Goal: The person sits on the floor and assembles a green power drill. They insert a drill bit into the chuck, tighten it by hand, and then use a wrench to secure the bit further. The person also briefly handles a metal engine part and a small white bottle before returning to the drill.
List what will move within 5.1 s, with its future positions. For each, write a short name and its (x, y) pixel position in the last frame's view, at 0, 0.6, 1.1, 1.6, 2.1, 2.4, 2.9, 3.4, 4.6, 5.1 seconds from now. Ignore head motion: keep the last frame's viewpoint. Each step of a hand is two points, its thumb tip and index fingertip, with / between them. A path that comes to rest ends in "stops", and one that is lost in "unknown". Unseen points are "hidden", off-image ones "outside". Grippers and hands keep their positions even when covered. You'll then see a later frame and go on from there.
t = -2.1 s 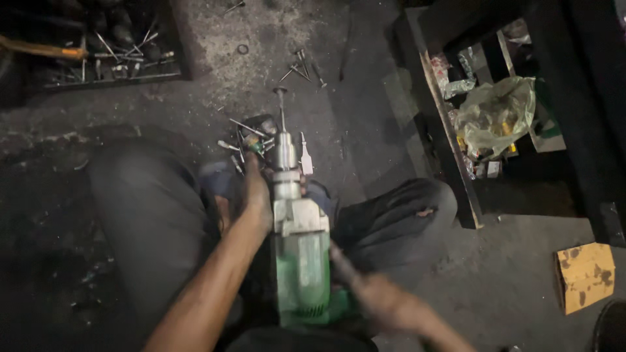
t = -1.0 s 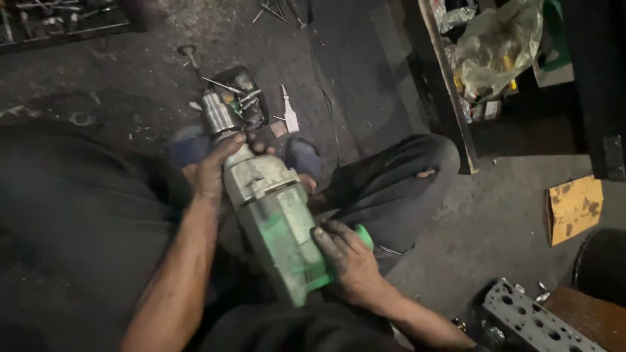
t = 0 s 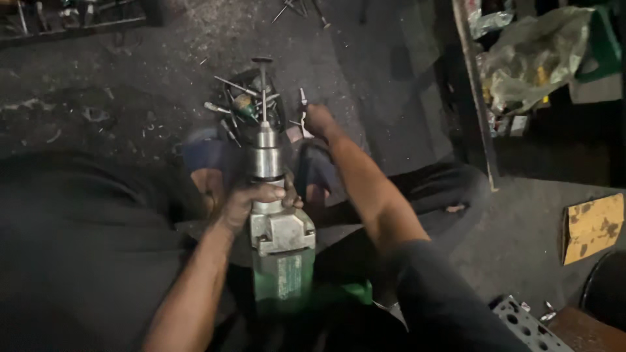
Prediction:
green power drill: (281, 231) (277, 220) (275, 223) (277, 219) (279, 216) (283, 219) (293, 225) (300, 221) (304, 208) (311, 217)
small black tray of bits: (251, 103) (251, 103) (253, 99) (263, 106) (263, 106) (273, 99) (392, 92) stops
small white bottle: (304, 110) (315, 122) (329, 107) stops
bunch of metal grinding bits: (222, 117) (222, 117) (222, 117) (222, 117) (222, 117) (222, 117) (222, 117) (222, 117) (296, 76) (410, 91)
left hand: (277, 193)/(291, 182) (268, 187)/(278, 170) (265, 196)/(274, 176) (267, 195)/(271, 169) (273, 195)/(278, 180) (276, 200)/(280, 181) (281, 209)/(286, 190) (291, 208)/(294, 190) (292, 205)/(291, 188) (294, 200)/(285, 158)
right hand: (305, 124)/(300, 121) (316, 114)/(321, 105) (280, 116)/(274, 109) (284, 98)/(285, 89) (291, 113)/(291, 112) (311, 106)/(313, 99) (363, 111)/(362, 111) (361, 161)/(362, 151) (303, 105)/(309, 95) (409, 96)/(410, 86)

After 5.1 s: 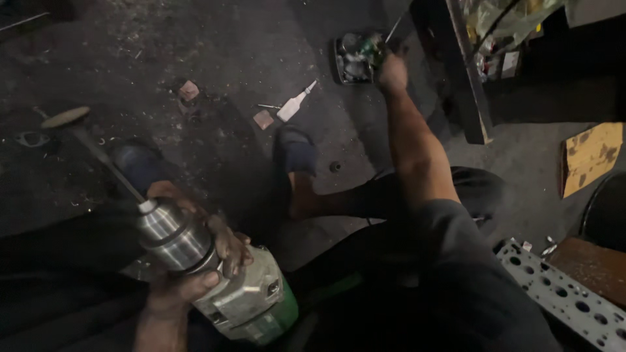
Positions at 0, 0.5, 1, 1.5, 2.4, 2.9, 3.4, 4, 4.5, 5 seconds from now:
green power drill: (240, 291) (247, 296) (251, 291) (259, 291) (258, 290) (258, 284) (252, 333) (246, 335) (253, 319) (257, 314)
small white bottle: (293, 105) (304, 93) (322, 88) (321, 90) (366, 61) (423, 302) stops
grey scrap of sandpaper: hidden hidden hidden hidden hidden hidden hidden (188, 147) (185, 171) (205, 177)
left hand: (214, 276)/(200, 214) (226, 279)/(235, 244) (230, 275)/(238, 240) (237, 271)/(248, 240) (236, 271)/(246, 241) (235, 257)/(247, 228) (234, 293)/(259, 266) (230, 302)/(254, 272) (234, 292)/(259, 265) (241, 285)/(265, 259)
right hand: (383, 56)/(384, 42) (301, 111)/(286, 89) (289, 103)/(283, 91) (371, 78)/(372, 67) (362, 73)/(361, 57) (341, 136)/(349, 120) (306, 100)/(308, 94) (228, 153)/(173, 124) (220, 207)/(178, 121) (236, 211)/(193, 134)

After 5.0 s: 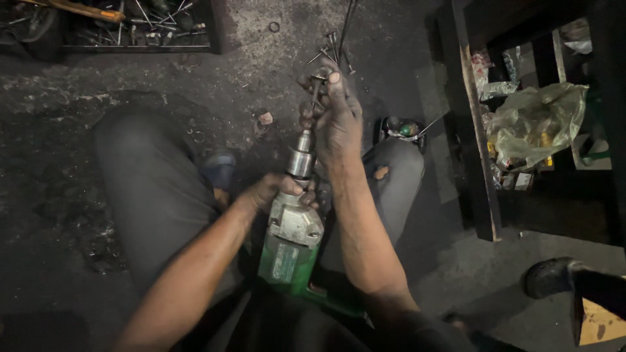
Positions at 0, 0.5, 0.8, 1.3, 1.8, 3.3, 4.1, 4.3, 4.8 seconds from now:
green power drill: (295, 223) (297, 225) (295, 225) (298, 226) (299, 228) (309, 229) stops
grey scrap of sandpaper: (325, 72) (324, 78) (319, 67) (318, 83) (303, 99) (339, 96) (349, 94) (350, 97) (348, 99)
left hand: (295, 188)/(311, 187) (297, 191)/(314, 189) (295, 192)/(311, 188) (297, 194)/(310, 188) (300, 195)/(314, 189) (313, 199)/(329, 198) stops
right hand: (338, 78)/(322, 61) (334, 72)/(321, 48) (343, 72)/(315, 64) (341, 76)/(311, 78) (292, 105)/(287, 98) (320, 101)/(326, 91) (329, 99)/(336, 90) (329, 99)/(337, 92) (328, 103)/(335, 95)

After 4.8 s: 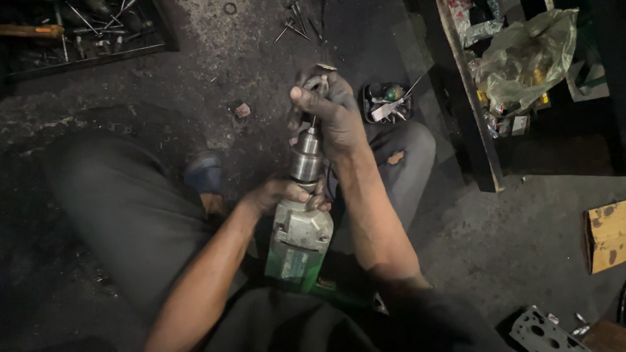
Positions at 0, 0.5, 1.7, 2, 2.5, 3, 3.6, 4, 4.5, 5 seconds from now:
green power drill: (302, 226) (302, 230) (307, 236) (308, 237) (309, 236) (310, 236) (309, 236) (308, 240) (309, 239) (317, 242)
grey scrap of sandpaper: (317, 84) (316, 88) (330, 93) (332, 95) (337, 90) (337, 94) (334, 98) (324, 106) (335, 99) (346, 110)
left hand: (302, 198)/(321, 193) (302, 199)/(323, 192) (306, 206)/(330, 198) (306, 209)/(330, 200) (307, 210)/(331, 201) (308, 211)/(330, 202) (307, 212)/(330, 203) (307, 214)/(331, 204) (310, 215)/(333, 205) (318, 216)/(340, 206)
right hand: (296, 93)/(302, 82) (293, 95)/(302, 84) (307, 102)/(314, 92) (308, 103)/(315, 95) (311, 104)/(319, 96) (310, 109)/(318, 98) (306, 114)/(314, 103) (299, 116)/(308, 110) (305, 114)/(315, 110) (317, 122)/(327, 116)

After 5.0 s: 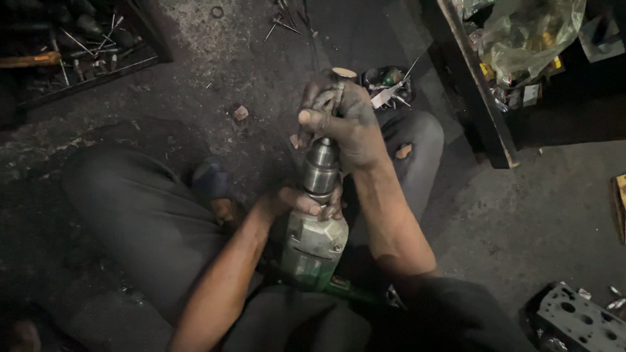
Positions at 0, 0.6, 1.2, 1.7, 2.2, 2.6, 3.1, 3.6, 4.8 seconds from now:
grey scrap of sandpaper: (328, 100) (323, 105) (321, 106) (319, 109) (320, 114) (320, 115) (321, 111) (325, 110) (337, 108)
left hand: (314, 211)/(337, 198) (311, 212)/(334, 200) (309, 212)/(335, 200) (306, 213)/(333, 197) (307, 217)/(335, 199) (308, 216)/(335, 198) (307, 217)/(333, 202) (310, 220)/(334, 206) (314, 224)/(337, 209)
right hand: (299, 115)/(310, 108) (299, 124)/(308, 112) (296, 122)/(303, 110) (293, 121)/(301, 109) (294, 128)/(302, 116) (295, 130)/(302, 117) (295, 126)/(303, 112) (298, 127)/(307, 114) (308, 122)/(314, 110)

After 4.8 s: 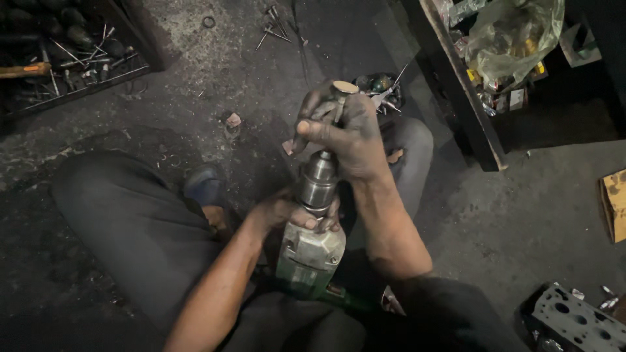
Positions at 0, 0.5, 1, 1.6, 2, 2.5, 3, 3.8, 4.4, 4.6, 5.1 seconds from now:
grey scrap of sandpaper: (328, 111) (322, 116) (323, 113) (329, 111) (322, 117) (325, 112) (332, 114) (330, 119) (333, 116) (327, 120) (333, 98)
right hand: (300, 127)/(305, 114) (294, 126)/(301, 113) (293, 131)/(300, 118) (295, 128)/(302, 116) (294, 130)/(300, 116) (295, 133)/(300, 120) (302, 135)/(308, 121) (304, 138)/(310, 123) (302, 136)/(308, 126) (301, 134)/(309, 124) (310, 113)/(313, 103)

